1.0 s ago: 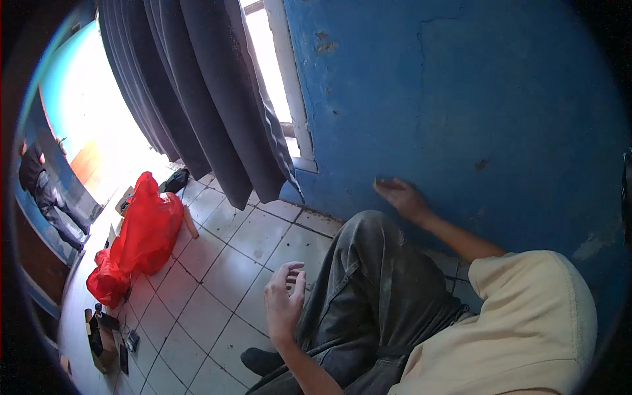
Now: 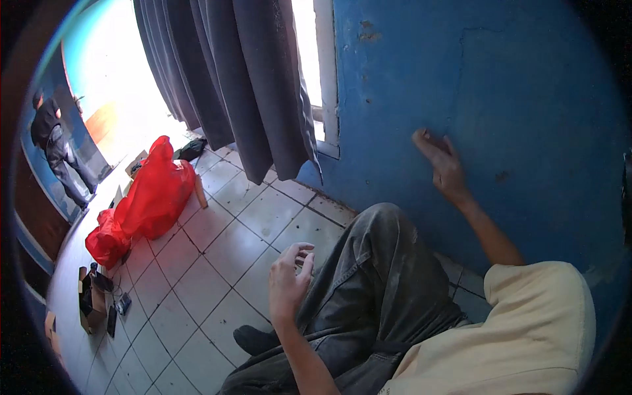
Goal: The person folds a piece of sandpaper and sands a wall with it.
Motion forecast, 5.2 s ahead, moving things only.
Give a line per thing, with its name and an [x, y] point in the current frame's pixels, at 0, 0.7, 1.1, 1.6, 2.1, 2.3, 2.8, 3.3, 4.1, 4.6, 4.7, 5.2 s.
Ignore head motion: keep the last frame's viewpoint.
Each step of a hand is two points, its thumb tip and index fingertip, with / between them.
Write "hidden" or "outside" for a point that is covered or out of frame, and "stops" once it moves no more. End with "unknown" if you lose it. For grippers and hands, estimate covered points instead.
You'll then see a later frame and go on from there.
piece of brown sandpaper: [428, 139] [432, 136] [414, 210] [381, 168] [287, 244] [292, 242] [292, 239] [298, 234] [295, 243] [297, 242] [299, 241] [390, 146]
left hand: [309, 257]/[309, 250] [322, 258]/[321, 251] [321, 257]/[320, 250] [322, 256]/[320, 248] [293, 251]/[278, 238] [296, 248]/[284, 238] [290, 248]/[284, 242] [293, 247]/[283, 236] [285, 245]/[276, 242] [284, 247]/[275, 244] [287, 247]/[277, 243] [293, 254]/[289, 246]
right hand: [436, 165]/[417, 146] [435, 161]/[419, 144] [419, 223]/[403, 211] [394, 187]/[374, 175] [308, 246]/[289, 244] [309, 245]/[293, 240] [308, 243]/[293, 236] [308, 230]/[296, 224] [300, 242]/[290, 241] [298, 257]/[284, 246] [296, 253]/[282, 241] [387, 170]/[380, 142]

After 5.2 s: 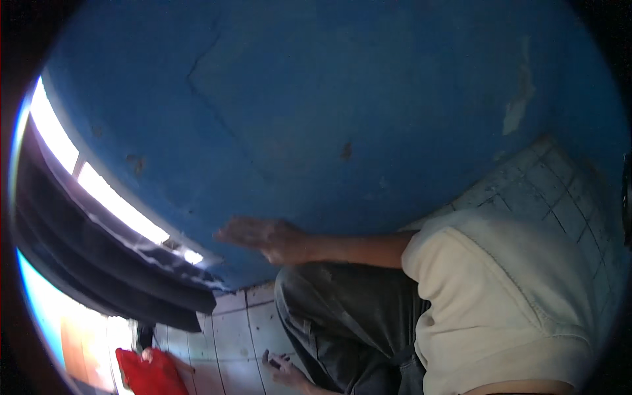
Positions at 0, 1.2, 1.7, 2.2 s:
piece of brown sandpaper: [237, 231] [249, 101] [255, 97] [289, 139]
right hand: [255, 250]/[226, 238] [256, 112]/[236, 100] [263, 112]/[244, 102] [291, 177]/[277, 139]

